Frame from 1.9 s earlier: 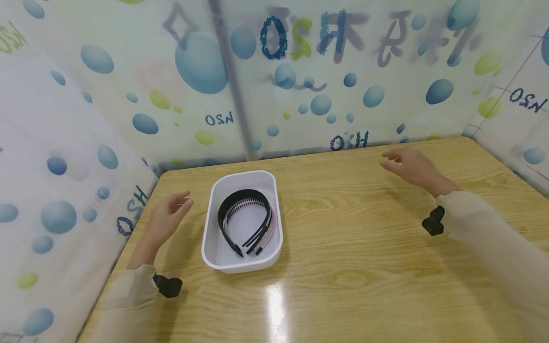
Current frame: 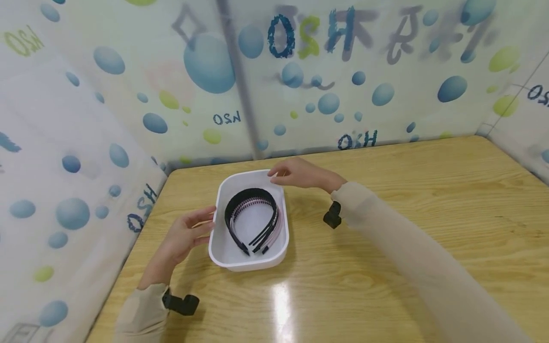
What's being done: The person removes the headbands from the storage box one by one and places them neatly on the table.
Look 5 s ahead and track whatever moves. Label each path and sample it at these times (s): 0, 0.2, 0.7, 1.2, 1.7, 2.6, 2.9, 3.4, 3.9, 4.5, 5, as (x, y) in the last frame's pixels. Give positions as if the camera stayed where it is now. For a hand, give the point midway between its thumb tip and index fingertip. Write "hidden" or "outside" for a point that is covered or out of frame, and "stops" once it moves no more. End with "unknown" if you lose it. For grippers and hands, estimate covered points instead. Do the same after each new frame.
thin black toothed headband: (251, 213) (251, 213) (251, 213) (251, 213) (251, 213) (251, 212) (251, 211) (251, 210) (254, 201) (281, 184) (304, 180)
right hand: (265, 179) (258, 179) (243, 182) (239, 186) (243, 189) (244, 190) (244, 189) (242, 187) (245, 176) (272, 159) (294, 156)

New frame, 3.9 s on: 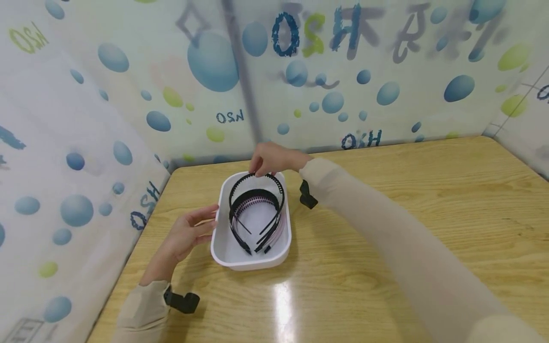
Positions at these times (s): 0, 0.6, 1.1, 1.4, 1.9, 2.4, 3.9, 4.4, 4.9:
thin black toothed headband: (256, 200) (284, 184) (307, 180) (315, 180) (314, 185) (316, 190) (314, 197) stops
right hand: (248, 175) (275, 158) (297, 155) (306, 156) (306, 163) (307, 169) (306, 177) (305, 176) (305, 169)

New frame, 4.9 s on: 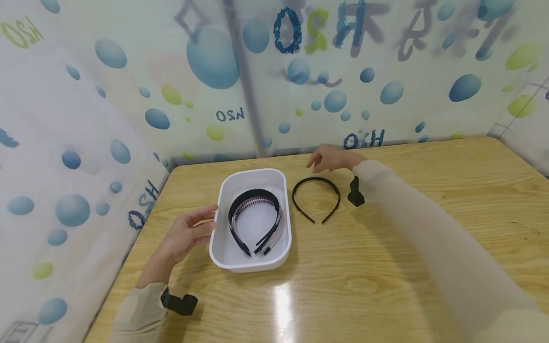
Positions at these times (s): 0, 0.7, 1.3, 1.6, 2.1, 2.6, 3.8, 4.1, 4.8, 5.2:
right hand: (306, 169) (296, 167) (281, 173) (272, 177) (258, 183) (247, 186) (243, 188) stops

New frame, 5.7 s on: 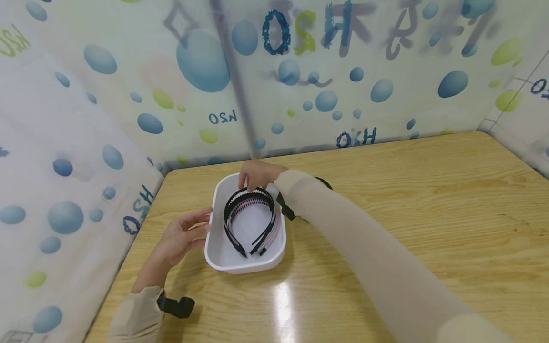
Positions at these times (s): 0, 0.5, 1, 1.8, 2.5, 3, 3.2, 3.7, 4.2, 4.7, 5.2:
thin black wavy headband: (250, 213) (249, 211) (249, 207) (254, 202) (279, 195) (295, 188) (301, 186) (320, 189) (336, 192) (350, 191) (360, 190)
right hand: (239, 191) (239, 187) (239, 182) (241, 177) (264, 169) (283, 162) (289, 161) (307, 164) (324, 167) (338, 167) (347, 167)

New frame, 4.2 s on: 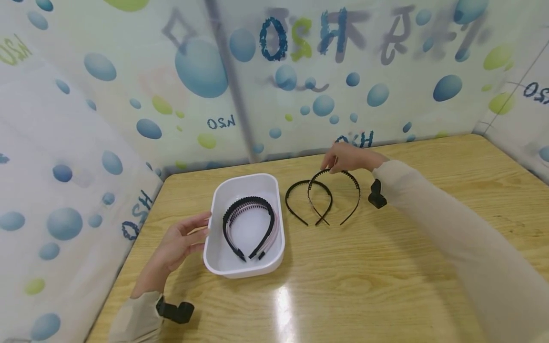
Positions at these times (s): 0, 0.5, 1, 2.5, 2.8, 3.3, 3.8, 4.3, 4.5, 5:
thin black wavy headband: (334, 194) (348, 193) (357, 193) (358, 196) stops
right hand: (321, 171) (336, 170) (344, 170) (345, 177) (345, 173) (336, 166) (312, 168) (292, 175) (285, 179) (266, 186)

